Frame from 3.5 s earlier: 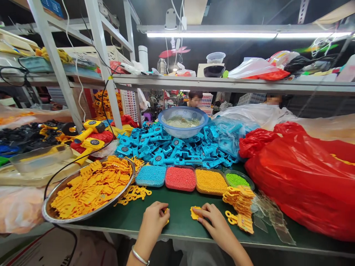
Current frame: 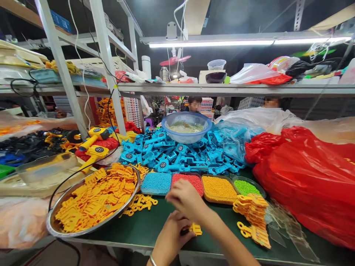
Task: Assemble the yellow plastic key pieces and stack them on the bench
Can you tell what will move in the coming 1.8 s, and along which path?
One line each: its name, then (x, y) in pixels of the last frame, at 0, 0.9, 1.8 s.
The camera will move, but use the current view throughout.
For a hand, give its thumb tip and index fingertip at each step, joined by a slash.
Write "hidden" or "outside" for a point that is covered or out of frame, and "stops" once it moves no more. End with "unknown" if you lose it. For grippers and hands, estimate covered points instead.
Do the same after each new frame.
right hand: (169, 206)/(165, 206) (162, 186)/(163, 185) (197, 218)/(194, 222)

